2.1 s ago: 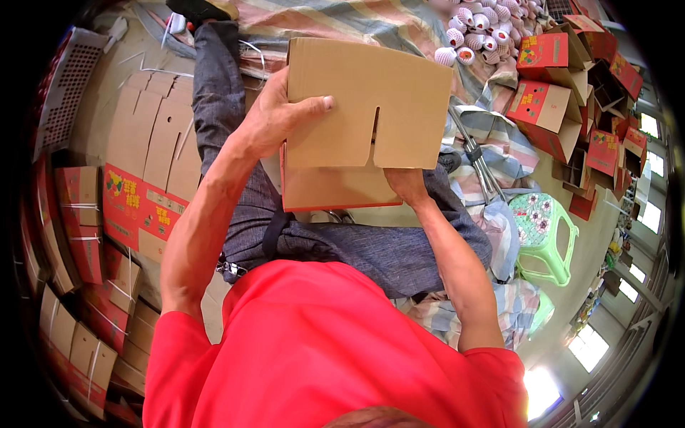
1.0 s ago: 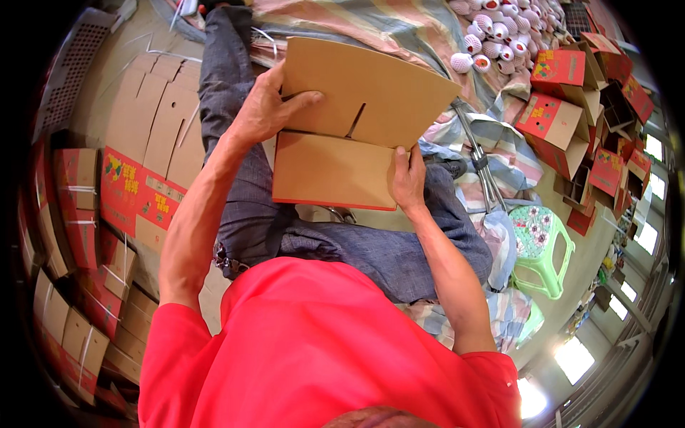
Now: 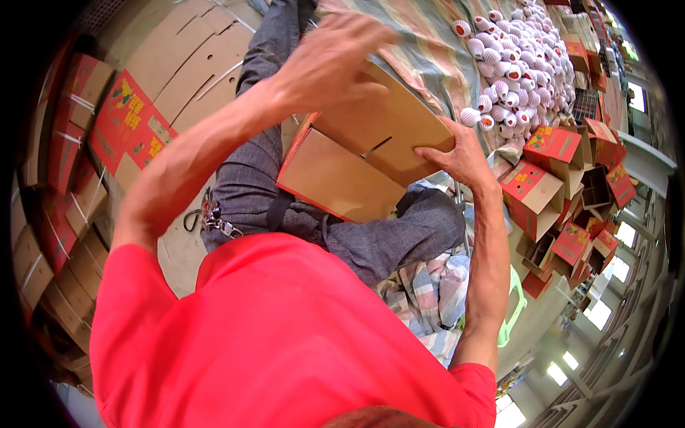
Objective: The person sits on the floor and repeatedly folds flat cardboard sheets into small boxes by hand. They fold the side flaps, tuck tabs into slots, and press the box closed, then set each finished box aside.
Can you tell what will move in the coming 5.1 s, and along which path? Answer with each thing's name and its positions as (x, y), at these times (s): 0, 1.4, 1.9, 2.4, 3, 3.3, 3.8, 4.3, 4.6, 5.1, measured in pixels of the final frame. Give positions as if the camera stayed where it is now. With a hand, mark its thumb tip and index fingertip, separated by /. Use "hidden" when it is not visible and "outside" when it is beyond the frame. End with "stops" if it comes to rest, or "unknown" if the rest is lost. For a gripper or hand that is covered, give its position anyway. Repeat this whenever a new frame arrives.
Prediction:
red and brown cardboard box: (359, 148) (355, 178) (357, 183) (360, 158) (359, 155) (355, 162) (349, 154) stops
left hand: (377, 78)/(393, 44) (362, 152)/(370, 135) (366, 152)/(370, 141) (366, 120)/(380, 97) (367, 115)/(380, 100) (361, 117)/(367, 108) (349, 116)/(370, 98) (320, 135)/(343, 60) (312, 136)/(331, 69) (325, 116)/(343, 93)
right hand: (420, 151)/(424, 125) (403, 187)/(422, 157) (400, 193)/(419, 165) (412, 178)/(445, 140) (399, 171)/(416, 151) (399, 179)/(413, 153) (404, 149)/(407, 115) (404, 149)/(408, 113) (402, 149)/(405, 113) (402, 153)/(407, 119)

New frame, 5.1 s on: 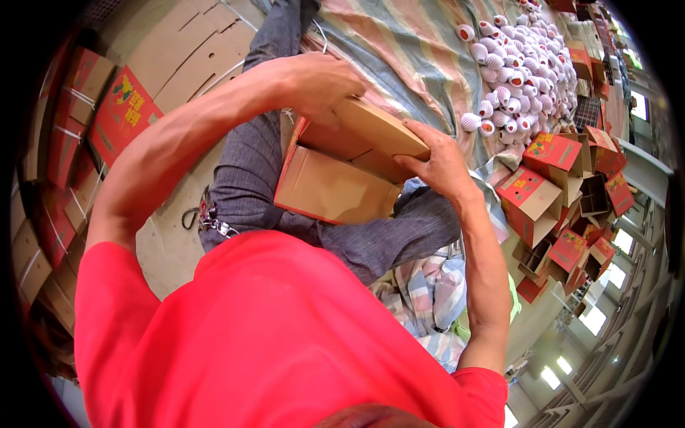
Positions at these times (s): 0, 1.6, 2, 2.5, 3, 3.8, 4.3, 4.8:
left hand: (325, 121)/(344, 98) (352, 173)/(373, 126) (349, 180)/(371, 131) (346, 177)/(370, 129) (361, 163)/(384, 124) (374, 136)/(387, 109) stops
right hand: (401, 159)/(407, 125) (383, 137)/(397, 115) (395, 133)/(405, 116) (385, 134)/(406, 115) (389, 135)/(408, 117) (388, 130)/(406, 112) stops

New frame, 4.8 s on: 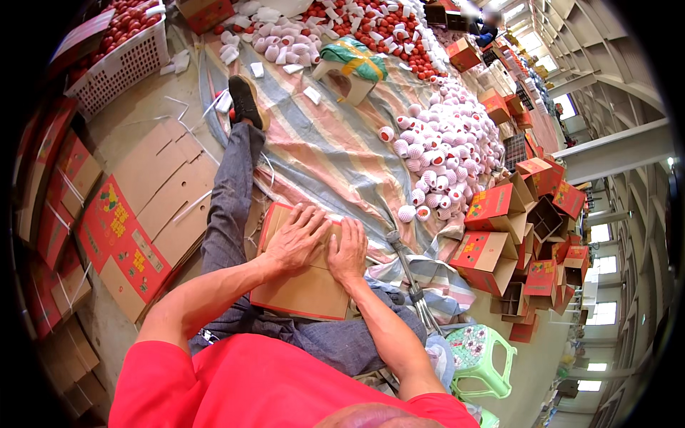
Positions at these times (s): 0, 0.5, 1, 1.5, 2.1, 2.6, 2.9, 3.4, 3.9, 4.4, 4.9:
left hand: (322, 246)/(327, 220) (321, 248)/(326, 222) (323, 246)/(328, 220) (322, 245)/(328, 218) (320, 243)/(327, 218) (323, 242)/(327, 219) (324, 242)/(328, 220) (323, 242)/(328, 219) (323, 242)/(328, 218) (309, 230)/(310, 205) (267, 226)/(261, 225)

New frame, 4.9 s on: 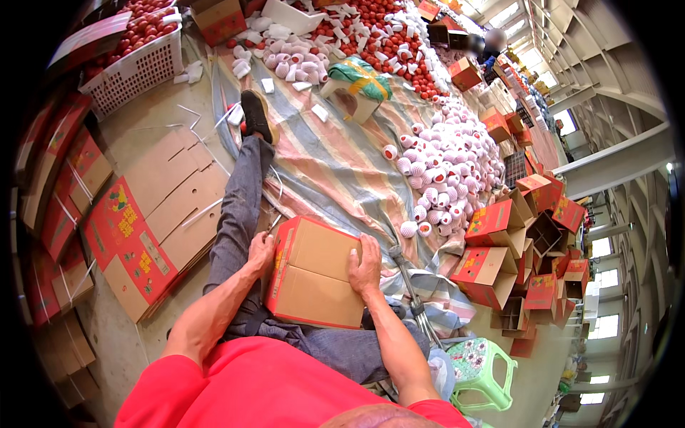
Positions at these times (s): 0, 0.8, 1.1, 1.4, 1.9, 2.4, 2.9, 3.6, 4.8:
red and brown cardboard box: (316, 273) (321, 275) (326, 273) (333, 275) (321, 240) (310, 268) (298, 269) (320, 264) (259, 81)
left hand: (274, 236)/(268, 236) (275, 243)/(274, 252) (282, 242)/(280, 249) (289, 243)/(292, 232) (325, 299)/(332, 293) (305, 271)/(307, 263) (279, 271)/(284, 262) (309, 283)/(321, 267) (259, 282)/(260, 268)
right hand: (354, 252)/(363, 235) (370, 256)/(378, 241) (382, 263)/(393, 254) (401, 273)/(391, 270) (421, 264)/(416, 259) (350, 274)/(351, 272) (344, 275)/(347, 268) (353, 284)/(354, 291) (314, 136)/(315, 133)

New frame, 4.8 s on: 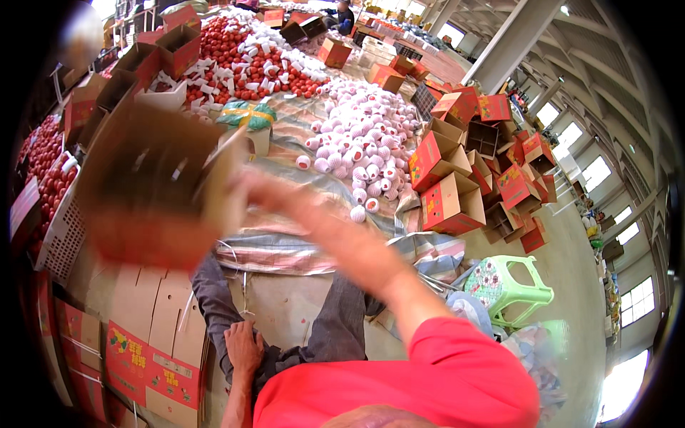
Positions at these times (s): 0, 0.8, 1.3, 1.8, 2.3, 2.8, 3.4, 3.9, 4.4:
red and brown cardboard box: (155, 337) (155, 337) (155, 337) (155, 337) (155, 337) (154, 340) (147, 349) (124, 339) (126, 249)
left hand: (260, 336)/(253, 325) (261, 336)/(256, 324) (214, 331)/(204, 325) (205, 390)/(201, 391) (187, 416)/(189, 418) (197, 425)/(200, 427) (174, 425)/(173, 419) (153, 392)/(148, 384) (161, 368)/(138, 354)
right hand: (224, 196)/(225, 192) (255, 289)/(253, 281) (285, 293)/(283, 287) (286, 315)/(281, 306) (283, 319)/(282, 314) (276, 317)/(271, 310) (270, 318)/(265, 309) (270, 311)/(264, 304) (269, 237)/(268, 238)

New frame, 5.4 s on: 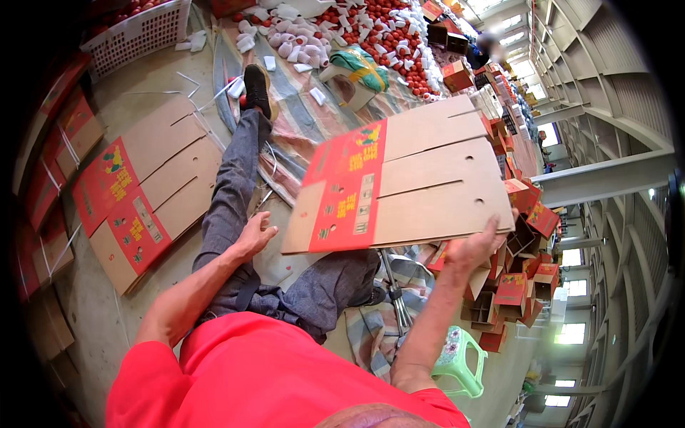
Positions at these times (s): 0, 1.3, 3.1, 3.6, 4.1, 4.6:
red and brown cardboard box: (391, 182) (353, 201) (355, 215) (343, 229) (342, 233) (335, 220)
left hand: (277, 227)/(269, 211) (359, 232)/(385, 191) (334, 229)/(322, 213) (324, 257)/(312, 234) (368, 232)/(352, 208) (367, 248)/(359, 232)
right hand: (496, 217)/(510, 208) (403, 147)/(398, 133) (437, 204)/(433, 183) (451, 177)/(428, 172) (368, 188)/(370, 190) (335, 231)/(332, 209)

